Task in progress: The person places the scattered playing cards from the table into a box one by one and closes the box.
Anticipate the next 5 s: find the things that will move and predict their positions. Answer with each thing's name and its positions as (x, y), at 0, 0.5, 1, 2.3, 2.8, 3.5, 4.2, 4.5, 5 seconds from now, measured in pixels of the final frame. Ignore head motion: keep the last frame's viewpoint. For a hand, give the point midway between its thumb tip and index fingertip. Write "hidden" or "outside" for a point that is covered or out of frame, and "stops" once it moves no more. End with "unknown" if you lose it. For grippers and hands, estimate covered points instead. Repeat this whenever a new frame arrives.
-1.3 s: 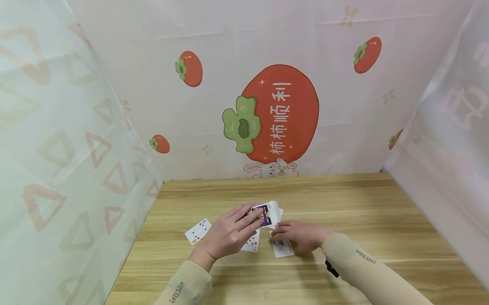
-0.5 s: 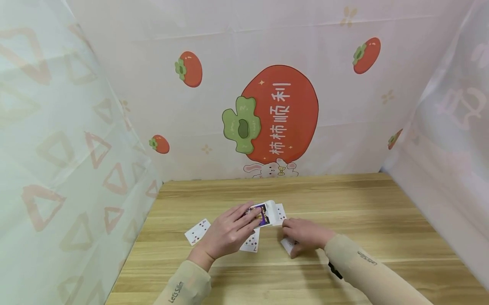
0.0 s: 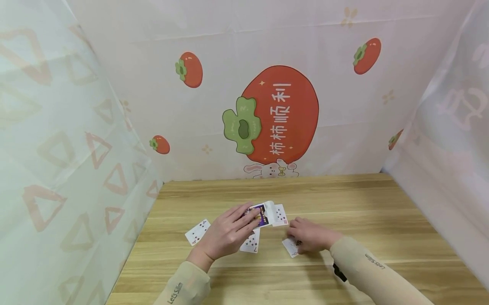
joker playing card: (293, 246) (299, 248) (300, 235) (289, 214) (288, 212) (287, 218) (282, 218) stops
right hand: (291, 247) (295, 252) (294, 232) (288, 215) (288, 213) (283, 217) (282, 213) (280, 212) (275, 215)

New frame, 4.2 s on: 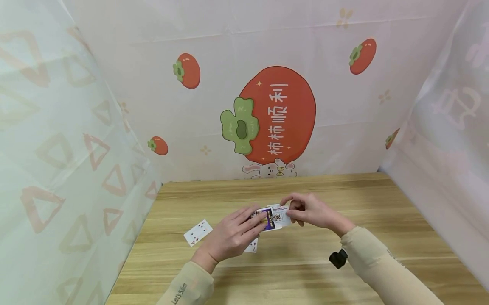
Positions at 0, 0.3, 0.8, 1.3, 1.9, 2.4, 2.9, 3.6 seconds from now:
right hand: (280, 213) (278, 212) (273, 214) (277, 218) (273, 221) (279, 219) (280, 216) (275, 229)

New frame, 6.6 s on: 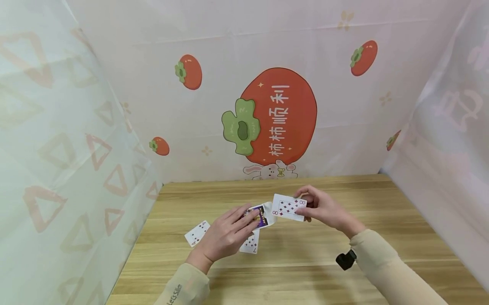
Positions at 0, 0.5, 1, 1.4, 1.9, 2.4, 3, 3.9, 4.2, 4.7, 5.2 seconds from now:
purple playing card box: (256, 218) (257, 218) (258, 219) (260, 221) (260, 222) (263, 222) (264, 222) (262, 213) (263, 212) stops
eight of diamonds card: (289, 208) (284, 215) (281, 216) (278, 218) (275, 218) (275, 218) hidden hidden hidden hidden hidden
right hand: (293, 206) (285, 214) (281, 213) (276, 215) (274, 214) (274, 218) (272, 214) (268, 220) (266, 220) (267, 219) (270, 213)

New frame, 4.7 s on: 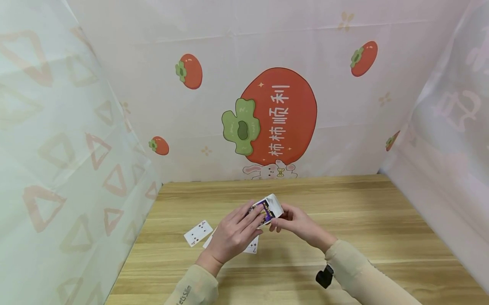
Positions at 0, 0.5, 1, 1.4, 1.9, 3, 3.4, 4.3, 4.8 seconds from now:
purple playing card box: (264, 213) (266, 215) (269, 221) (269, 226) (264, 219) (261, 208) (263, 207) (265, 206) (275, 207)
left hand: (260, 223) (261, 223) (255, 213) (256, 215) (253, 217) (249, 212) (251, 212) (256, 215) (243, 222)
right hand: (267, 219) (270, 213) (273, 213) (270, 213) (270, 207) (260, 218) (261, 216) (263, 217) (273, 218)

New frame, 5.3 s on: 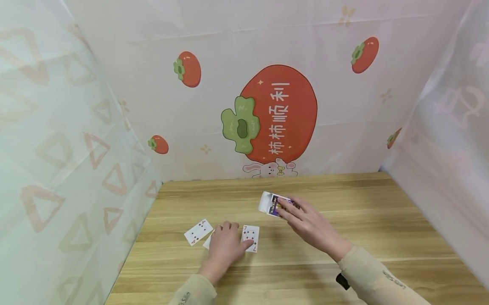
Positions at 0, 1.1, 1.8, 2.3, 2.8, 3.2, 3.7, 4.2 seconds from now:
left hand: (241, 236) (245, 243) (236, 246) (238, 247) (234, 249) (232, 246) (240, 240) (245, 241)

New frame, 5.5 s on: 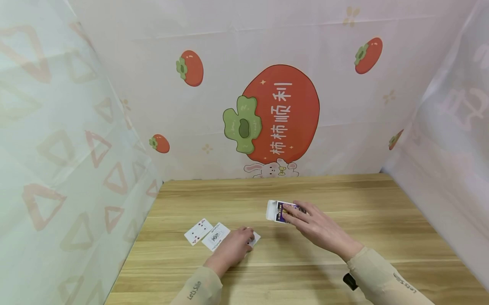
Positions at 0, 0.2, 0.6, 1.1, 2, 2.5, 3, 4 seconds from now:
seven of diamonds card: (251, 239) (249, 239) (248, 237) (247, 238) (245, 241) (241, 220) (251, 207) (259, 221)
left hand: (250, 246) (249, 241) (247, 237) (240, 241) (240, 242) (237, 217) (246, 204) (256, 217)

